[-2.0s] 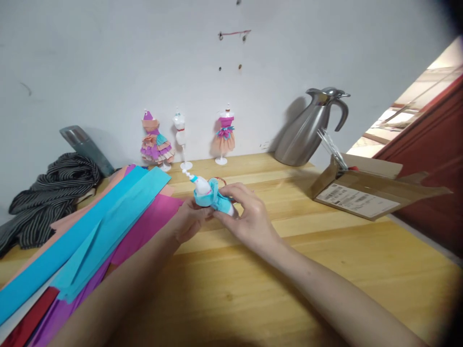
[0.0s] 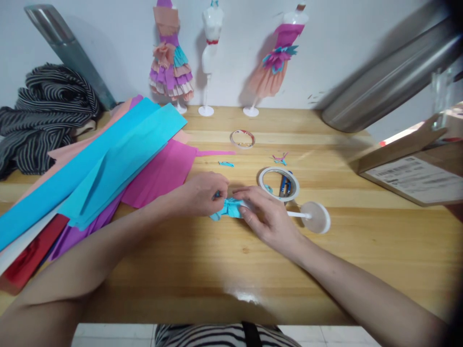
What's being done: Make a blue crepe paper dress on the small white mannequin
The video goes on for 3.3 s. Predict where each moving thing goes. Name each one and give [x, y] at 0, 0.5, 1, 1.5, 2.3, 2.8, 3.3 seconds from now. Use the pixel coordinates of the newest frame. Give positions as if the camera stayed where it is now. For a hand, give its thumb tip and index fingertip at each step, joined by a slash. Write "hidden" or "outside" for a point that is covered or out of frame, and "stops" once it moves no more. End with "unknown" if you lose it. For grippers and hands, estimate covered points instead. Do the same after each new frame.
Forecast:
small white mannequin with blue crepe paper bodice: [239, 208] [237, 210] [239, 210] [239, 210] [247, 197] [273, 146] [298, 132]
white roll of tape: [279, 184] [279, 184] [279, 184] [279, 184] [279, 184] [274, 194] hidden
right hand: [242, 207]/[232, 201] [241, 209]/[228, 208] [234, 217]/[230, 205] [233, 219]/[230, 206] [255, 203]/[243, 176] [298, 161]/[272, 144] [319, 147]/[297, 130]

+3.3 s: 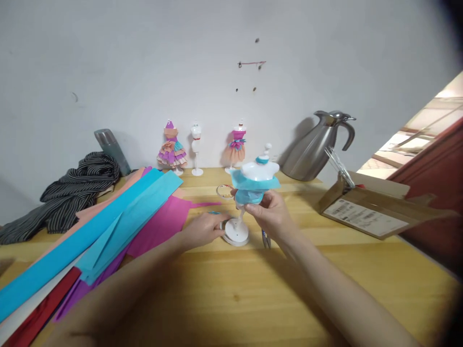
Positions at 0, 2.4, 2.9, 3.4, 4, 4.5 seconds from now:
small white mannequin with blue crepe paper bodice: [250, 193] [224, 216] [224, 216] [224, 216] [224, 215] [227, 214]
right hand: [245, 205]/[241, 194] [240, 248]/[223, 234] [256, 231]/[251, 236] [254, 221]/[255, 229] [237, 228]/[225, 191] [227, 224]/[223, 206]

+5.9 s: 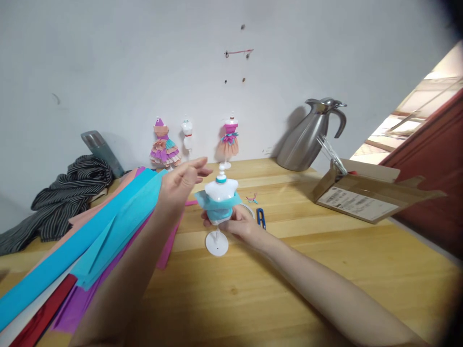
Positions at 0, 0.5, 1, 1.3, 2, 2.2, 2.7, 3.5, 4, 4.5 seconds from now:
left hand: [197, 166]/[206, 163] [215, 201]/[213, 209] [217, 201]/[213, 206] [221, 208]/[220, 204] [226, 205]/[217, 205] [226, 203]/[217, 207] [224, 204]/[218, 205] [222, 203]/[221, 200] stops
right hand: [221, 228]/[209, 213] [221, 223]/[212, 212] [223, 222]/[216, 213] [222, 223]/[216, 216] [220, 223]/[217, 220] [220, 223]/[217, 220] [218, 222]/[215, 221] [235, 202]/[228, 201] [230, 202]/[225, 199] [228, 208]/[223, 200]

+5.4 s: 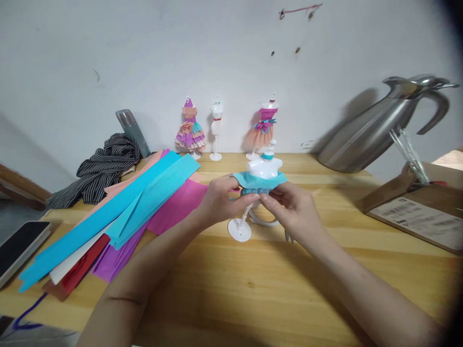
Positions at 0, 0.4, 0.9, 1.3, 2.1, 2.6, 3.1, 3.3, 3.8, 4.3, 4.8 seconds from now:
left hand: [255, 197]/[248, 195] [252, 190]/[254, 185] [252, 189]/[254, 184] [241, 193]/[241, 191] [234, 184]/[244, 180] [234, 183]/[240, 174] [236, 180]/[244, 178] [240, 192]/[261, 170] [249, 172]/[258, 158] [253, 162]/[257, 150] [255, 197]/[264, 140]
right hand: [257, 196]/[258, 196] [257, 195]/[256, 192] [264, 189]/[260, 192] [276, 183]/[280, 167] [289, 163]/[272, 155] [278, 166]/[269, 165] [277, 166]/[271, 164] [278, 165]/[272, 162] [277, 164]/[268, 163] [277, 191]/[274, 179] [274, 194]/[277, 196]

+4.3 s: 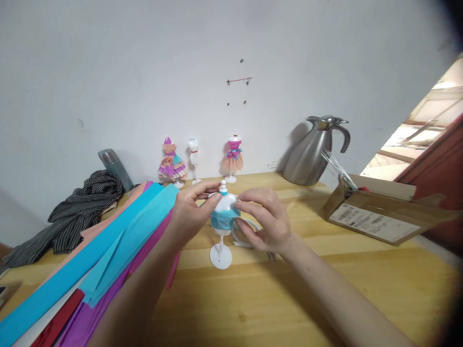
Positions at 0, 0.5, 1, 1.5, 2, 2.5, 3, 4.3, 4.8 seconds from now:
left hand: [219, 195]/[222, 185] [222, 226]/[220, 181] [207, 221]/[226, 193] [211, 221]/[229, 197] [211, 221]/[232, 201] [217, 218]/[232, 205] [219, 220]/[229, 205] [228, 228]/[229, 212] [218, 223]/[228, 212]
right hand: [241, 217]/[234, 209] [240, 220]/[238, 223] [240, 214]/[244, 206] [244, 212]/[245, 219] [243, 215]/[246, 215] [242, 222]/[243, 221] [234, 218]/[235, 212] [236, 220]/[235, 219] [241, 218]/[238, 221]

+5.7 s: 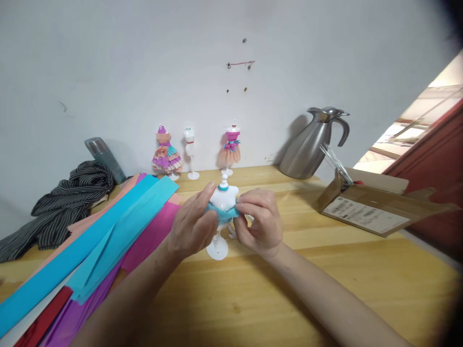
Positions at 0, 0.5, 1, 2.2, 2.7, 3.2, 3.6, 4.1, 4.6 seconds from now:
small white mannequin with blue crepe paper bodice: [223, 212] [223, 212] [222, 214] [225, 225] [224, 205] [211, 200] [215, 211] [225, 213] [225, 209]
left hand: [214, 217]/[219, 221] [213, 218]/[216, 223] [211, 219]/[220, 212] [229, 213]/[222, 210] [213, 208]/[225, 203] [215, 217]/[220, 217] [202, 208]/[228, 224] [216, 201]/[236, 233] [211, 203]/[234, 225]
right hand: [238, 210]/[236, 212] [242, 221]/[239, 217] [236, 193]/[228, 186] [236, 197]/[230, 195] [241, 191]/[237, 182] [227, 212]/[226, 174] [235, 194]/[231, 181] [239, 200]/[233, 181] [235, 201]/[232, 169]

